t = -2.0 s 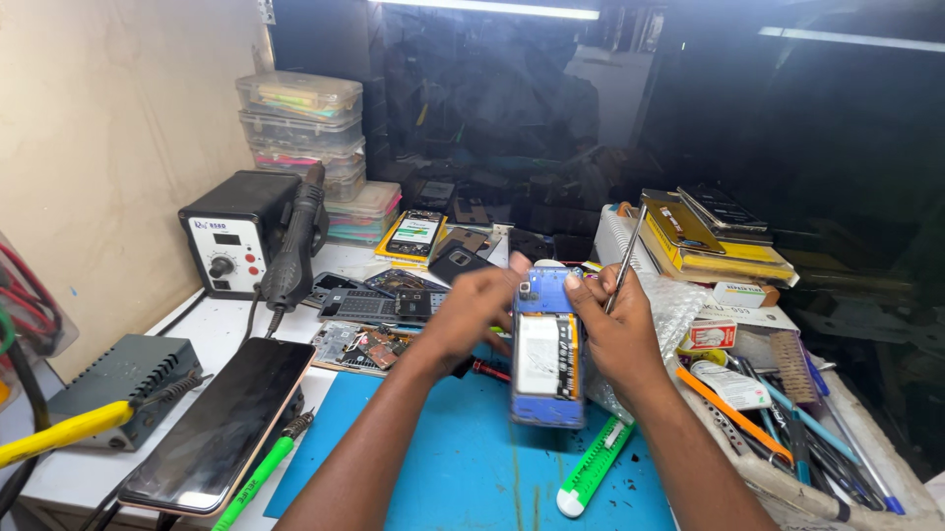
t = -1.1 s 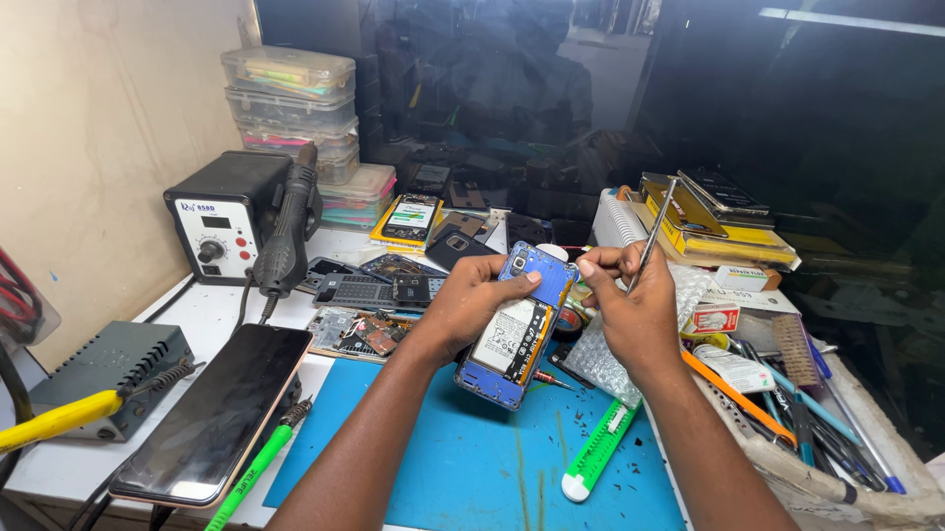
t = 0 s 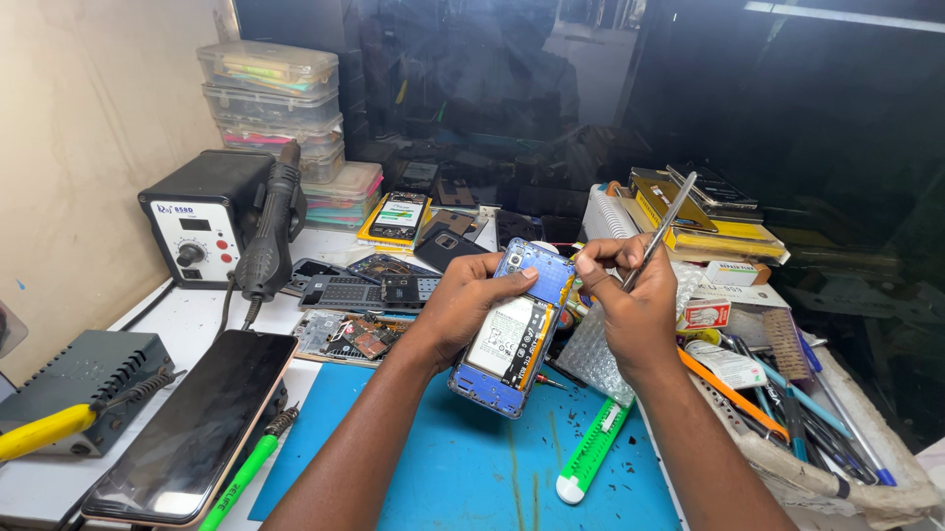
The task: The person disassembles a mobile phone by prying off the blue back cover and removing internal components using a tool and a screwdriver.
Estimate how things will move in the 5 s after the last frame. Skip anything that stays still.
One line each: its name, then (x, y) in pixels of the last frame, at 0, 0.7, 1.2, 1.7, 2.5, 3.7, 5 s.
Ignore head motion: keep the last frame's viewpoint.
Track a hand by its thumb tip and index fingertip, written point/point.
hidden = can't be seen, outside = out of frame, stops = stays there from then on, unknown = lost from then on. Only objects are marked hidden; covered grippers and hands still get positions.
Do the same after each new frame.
metal tweezers: (661, 229) (638, 239) (634, 234) (638, 230) (640, 228) (584, 240) (632, 235)
left hand: (532, 276)/(541, 284) (527, 275)/(536, 282) (538, 259)/(542, 273) (543, 260)/(531, 277) (538, 260)/(514, 285) (538, 265)/(513, 280) (540, 267)/(522, 285)
right hand: (588, 258)/(627, 260) (579, 260)/(609, 268) (571, 262)/(604, 267) (572, 260)/(608, 267) (564, 267)/(611, 269) (549, 271)/(580, 277) (561, 261)/(603, 267)

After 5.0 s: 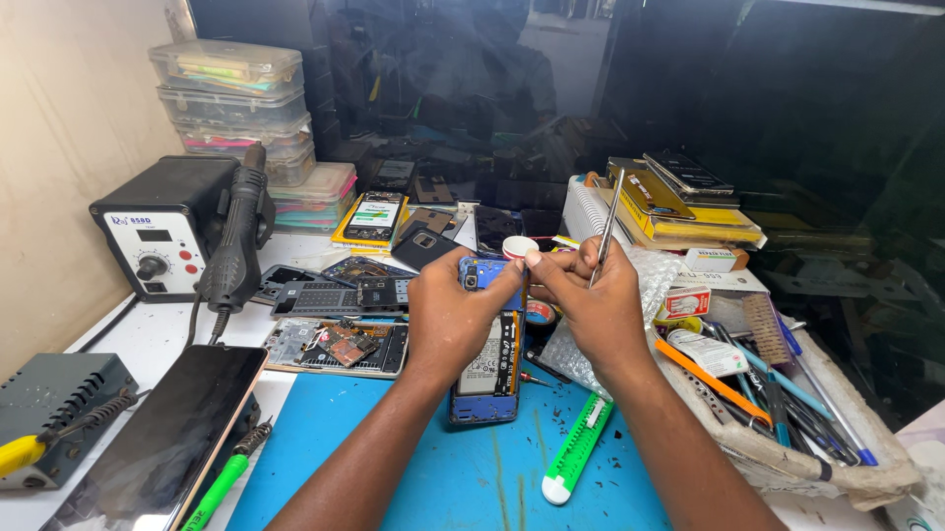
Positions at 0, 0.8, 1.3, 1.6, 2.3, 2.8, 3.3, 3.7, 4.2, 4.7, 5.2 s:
blue phone with exposed battery: (489, 341) (497, 338) (500, 332) (504, 327) (503, 331) (501, 331) (506, 337) (506, 332) (500, 336) (506, 330) (502, 319)
left hand: (517, 264)/(499, 284) (499, 247)/(507, 280) (492, 247)/(507, 275) (474, 232)/(503, 270) (483, 249)/(472, 247) (473, 245)/(468, 246) (481, 259)/(475, 253) (482, 256)/(476, 251) (422, 234)/(425, 240) (467, 231)/(448, 255) (529, 282)/(528, 289)
right hand: (538, 257)/(581, 262) (536, 260)/(573, 261) (545, 254)/(583, 259) (551, 252)/(590, 257) (550, 258)/(588, 260) (546, 257)/(582, 260) (544, 259)/(580, 261) (548, 259)/(584, 260) (542, 263)/(578, 264) (549, 257)/(581, 261) (571, 243)/(586, 254)

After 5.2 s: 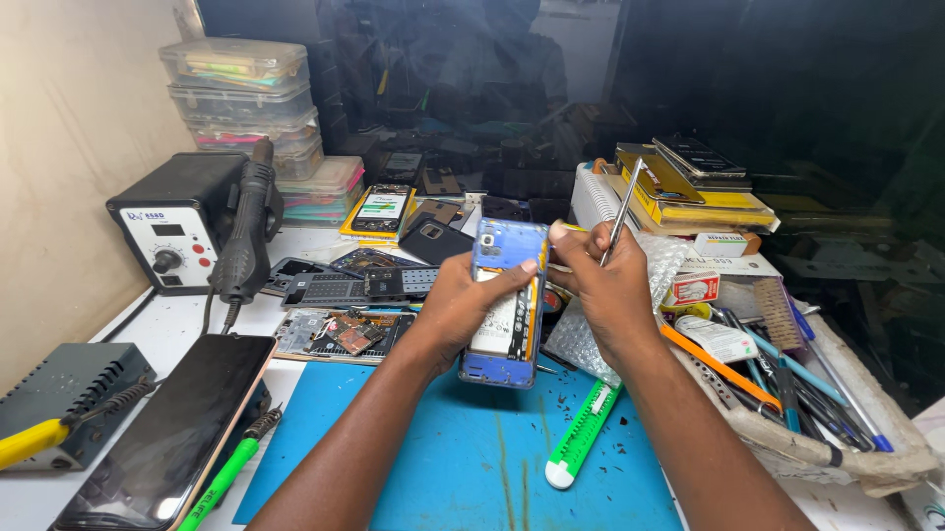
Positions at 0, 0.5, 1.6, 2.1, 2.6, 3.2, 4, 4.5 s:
blue phone with exposed battery: (505, 304) (465, 274) (476, 276) (470, 276) (458, 270) (474, 279) (475, 281) (459, 281)
metal tweezers: (622, 212) (553, 241) (504, 271) (533, 259) (584, 249) (525, 276) (541, 265) (583, 271)
left hand: (531, 266)/(531, 274) (479, 232)/(481, 235) (490, 238)/(478, 241) (479, 233)/(475, 237) (466, 227)/(467, 227) (488, 238)/(482, 237) (486, 241)/(478, 242) (474, 243)/(472, 239)
right hand: (573, 226)/(589, 237) (537, 256)/(534, 253) (509, 294)/(521, 274) (516, 279)/(517, 281) (559, 247)/(565, 288) (512, 276)/(517, 265) (536, 274)/(536, 286) (543, 246)/(556, 300)

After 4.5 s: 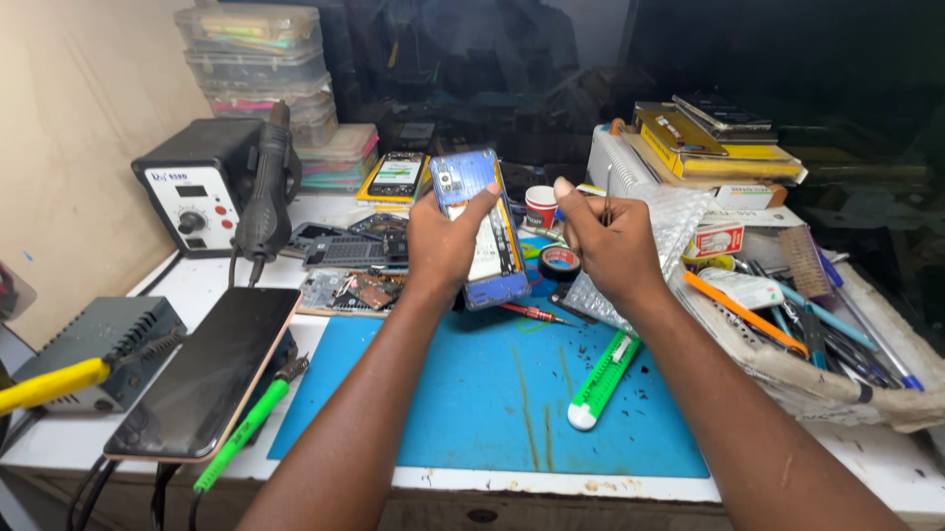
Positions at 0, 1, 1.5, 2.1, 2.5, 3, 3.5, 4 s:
blue phone with exposed battery: (480, 229) (500, 245) (503, 247) (465, 231) (475, 225) (456, 229) (444, 321) (463, 358)
metal tweezers: (607, 199) (561, 238) (557, 231) (586, 222) (558, 247) (563, 229) stops
light blue pry tool: (815, 313) (815, 313) (815, 313) (815, 313) (815, 313) (815, 313) (815, 313) (809, 287)
left hand: (495, 189)/(493, 188) (520, 206)/(508, 207) (523, 210)/(512, 210) (464, 186)/(459, 194) (463, 182)/(470, 185) (446, 180)/(425, 183) (454, 265)/(407, 225) (476, 303)/(424, 276)
right hand: (564, 191)/(576, 246) (540, 238)/(540, 222) (541, 245)/(548, 239) (561, 240)/(577, 232) (572, 274)/(551, 234) (547, 418)/(548, 382) (862, 297)/(848, 264) (795, 322)/(829, 298)

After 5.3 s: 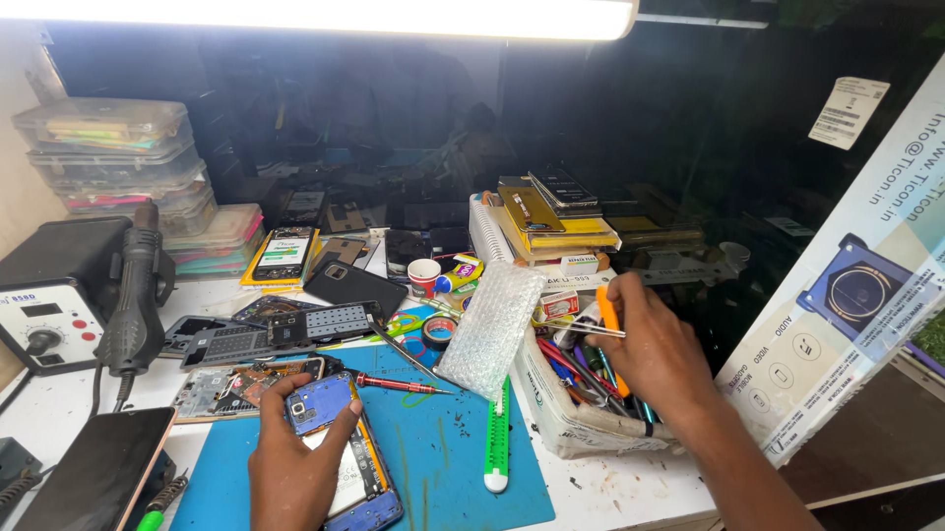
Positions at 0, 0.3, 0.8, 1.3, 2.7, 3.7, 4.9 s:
blue phone with exposed battery: (343, 456) (344, 457) (375, 475) (394, 500) (381, 462) stops
black and copper screwdriver: hidden hidden hidden (548, 504) (492, 530) outside outside
flat orange tool: (611, 327) (599, 349) (576, 391) stops
white labelled packet: hidden (577, 333) (552, 356) stops
left hand: (359, 402)/(306, 385) (359, 399)/(308, 381) (374, 413)/(329, 401) (412, 442)/(346, 418) (399, 417)/(341, 400) stops
right hand: (589, 342)/(611, 296) (568, 392)/(572, 371) (627, 347)/(643, 332) (558, 487)/(550, 484) (455, 527)/(454, 510) (465, 523)/(467, 519) (451, 523)/(454, 513)

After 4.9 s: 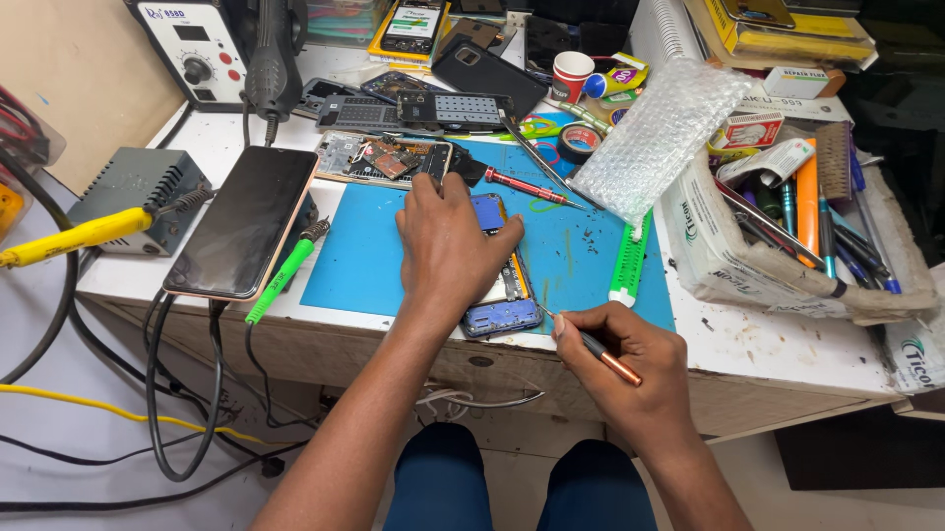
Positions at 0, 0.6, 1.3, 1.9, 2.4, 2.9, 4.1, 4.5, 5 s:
black and copper screwdriver: (595, 348) (596, 344) (605, 343) (603, 339) (600, 341) (603, 350) (600, 348) (596, 314) (571, 314)
right hand: (561, 330)/(563, 323) (564, 323)/(571, 326) (571, 323)/(571, 324) (568, 321)/(573, 322) (567, 319)/(574, 321) (568, 329)/(571, 322) (565, 323)/(571, 319) (561, 300)/(556, 284) (541, 305)/(555, 292)

